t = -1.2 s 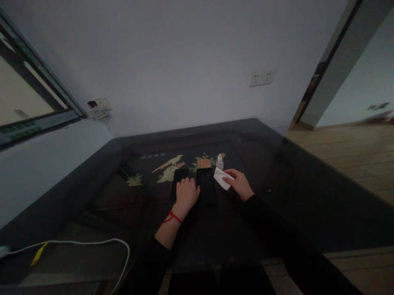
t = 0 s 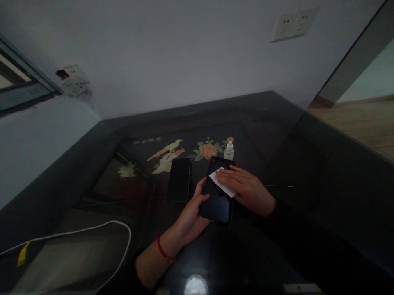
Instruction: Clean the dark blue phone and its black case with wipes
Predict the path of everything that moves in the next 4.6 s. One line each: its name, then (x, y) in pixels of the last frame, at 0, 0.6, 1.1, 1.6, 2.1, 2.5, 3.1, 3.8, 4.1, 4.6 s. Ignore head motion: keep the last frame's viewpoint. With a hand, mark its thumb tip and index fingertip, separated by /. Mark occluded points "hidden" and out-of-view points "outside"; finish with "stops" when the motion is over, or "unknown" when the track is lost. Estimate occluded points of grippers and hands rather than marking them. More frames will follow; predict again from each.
black phone case: (217, 192) (230, 201) (229, 200) (229, 195) (225, 189) (222, 189) (216, 189) (208, 185) stops
white folded wipe: (222, 182) (232, 175) (232, 171) (225, 180) (214, 205) (210, 220) (218, 193) (222, 182) (216, 206) (225, 184)
left hand: (210, 196)/(208, 178) (214, 199)/(213, 179) (212, 197)/(214, 179) (209, 193)/(211, 178) (203, 185)/(213, 178) (203, 184)/(213, 177) (201, 183)/(210, 174) (197, 181)/(203, 170) (195, 180)/(202, 168) (195, 180)/(200, 168)
right hand: (230, 188)/(214, 183) (241, 176)/(225, 166) (233, 180)/(223, 167) (229, 188)/(217, 176) (224, 210)/(209, 197) (221, 222)/(205, 212) (223, 208)/(209, 197) (225, 200)/(211, 189) (223, 215)/(207, 205) (226, 198)/(214, 190)

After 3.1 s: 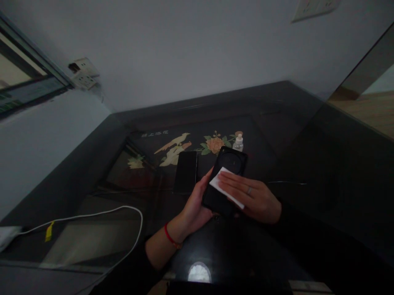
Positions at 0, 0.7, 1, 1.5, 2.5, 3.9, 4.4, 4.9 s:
black phone case: (225, 181) (219, 176) (218, 172) (218, 173) (224, 180) (221, 178) (219, 175) (224, 179)
white folded wipe: (225, 187) (230, 176) (222, 199) (232, 178) (245, 161) (243, 173) (237, 184) (220, 185)
left hand: (208, 176)/(217, 167) (204, 174)/(210, 163) (202, 172)/(209, 161) (202, 173)/(207, 161) (212, 178)/(215, 166) (207, 176)/(211, 163) (203, 174)/(210, 163) (202, 175)/(216, 167)
right hand: (230, 201)/(216, 190) (232, 193)/(218, 182) (230, 208)/(214, 198) (234, 192)/(222, 183) (246, 169)/(234, 159) (244, 179)/(233, 173) (241, 190)/(227, 182) (226, 188)/(210, 179)

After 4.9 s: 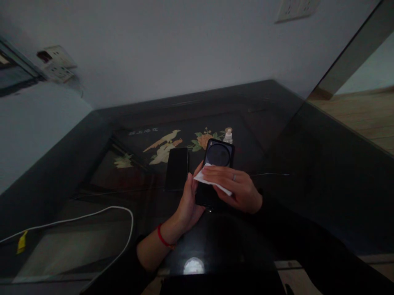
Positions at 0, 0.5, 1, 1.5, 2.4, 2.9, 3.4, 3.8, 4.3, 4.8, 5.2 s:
black phone case: (214, 173) (212, 169) (201, 165) (199, 167) (215, 182) (213, 180) (219, 187) (212, 179) (217, 184) (215, 184) (214, 181)
white folded wipe: (211, 179) (204, 201) (207, 205) (224, 177) (228, 160) (225, 173) (224, 166) (226, 167) (222, 163) (227, 162) (226, 163)
left hand: (193, 170)/(207, 162) (184, 168)/(201, 160) (181, 166)/(192, 157) (186, 166)/(191, 156) (205, 177)/(202, 161) (203, 174)/(201, 159) (207, 179)/(208, 163) (202, 173)/(201, 159) (207, 178)/(208, 162) (205, 177)/(206, 162) (201, 175)/(203, 161)
right hand: (216, 181)/(201, 173) (211, 206)/(193, 196) (213, 212)/(199, 204) (226, 183)/(214, 176) (231, 166)/(220, 159) (227, 178)/(218, 174) (225, 171)/(216, 168) (227, 171)/(219, 170) (223, 169)/(212, 163) (229, 166)/(217, 159) (227, 171)/(216, 165)

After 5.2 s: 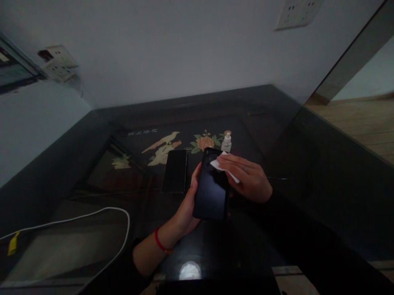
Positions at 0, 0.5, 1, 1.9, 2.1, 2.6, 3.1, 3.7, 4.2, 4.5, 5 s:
white folded wipe: (224, 166) (222, 166) (225, 165) (220, 176) (235, 161) (217, 172) (218, 173) (226, 169) (222, 176) (221, 167) (224, 172)
right hand: (225, 174)/(214, 168) (224, 175)/(213, 168) (227, 172)/(216, 165) (224, 174)/(212, 170) (236, 164)/(223, 155) (217, 178)/(204, 168) (224, 177)/(208, 172) (230, 175)/(217, 163) (226, 180)/(210, 174) (226, 175)/(213, 166) (224, 177)/(211, 170)

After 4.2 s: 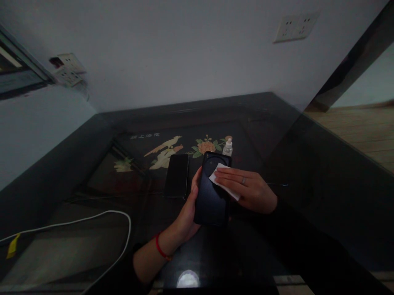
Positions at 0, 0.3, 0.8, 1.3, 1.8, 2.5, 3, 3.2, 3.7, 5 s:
black phone case: (213, 188) (216, 193) (214, 187) (208, 185) (205, 190) (214, 197) (212, 200) (213, 199) (208, 191) (203, 186)
white folded wipe: (223, 181) (222, 173) (226, 178) (240, 164) (222, 181) (225, 170) (217, 177) (221, 174) (211, 193) (226, 187)
left hand: (199, 182)/(202, 167) (202, 186)/(207, 170) (201, 187)/(202, 168) (194, 177)/(194, 166) (201, 182)/(212, 181) (208, 186)/(213, 173) (205, 183)/(211, 175) (205, 184)/(209, 172) (187, 176)/(205, 169) (185, 175)/(205, 171)
right hand: (228, 186)/(212, 179) (227, 180)/(215, 172) (226, 183)/(213, 175) (239, 165)/(230, 162) (222, 181)/(210, 180) (229, 176)/(215, 165) (225, 183)/(209, 173) (226, 179)/(210, 167) (216, 200)/(202, 192) (226, 192)/(214, 177)

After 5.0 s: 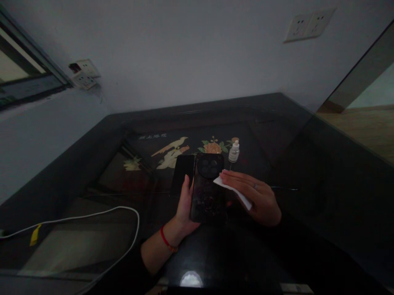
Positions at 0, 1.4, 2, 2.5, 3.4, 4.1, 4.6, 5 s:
black phone case: (209, 188) (214, 188) (214, 192) (210, 189) (204, 182) (201, 178) (205, 182) (210, 184)
white folded wipe: (233, 189) (208, 234) (216, 206) (214, 213) (218, 207) (228, 202) (230, 195) (200, 224)
left hand: (191, 176)/(210, 172) (201, 180)/(223, 183) (200, 181)/(217, 182) (198, 177)/(220, 178) (193, 173)/(214, 169) (186, 170)/(209, 164) (192, 171)/(213, 166) (194, 174)/(220, 174)
right hand: (232, 194)/(221, 179) (211, 223)/(195, 217) (216, 209)/(201, 200) (221, 214)/(204, 203) (224, 210)/(209, 201) (228, 205)/(214, 197) (229, 197)/(217, 186) (206, 228)/(191, 220)

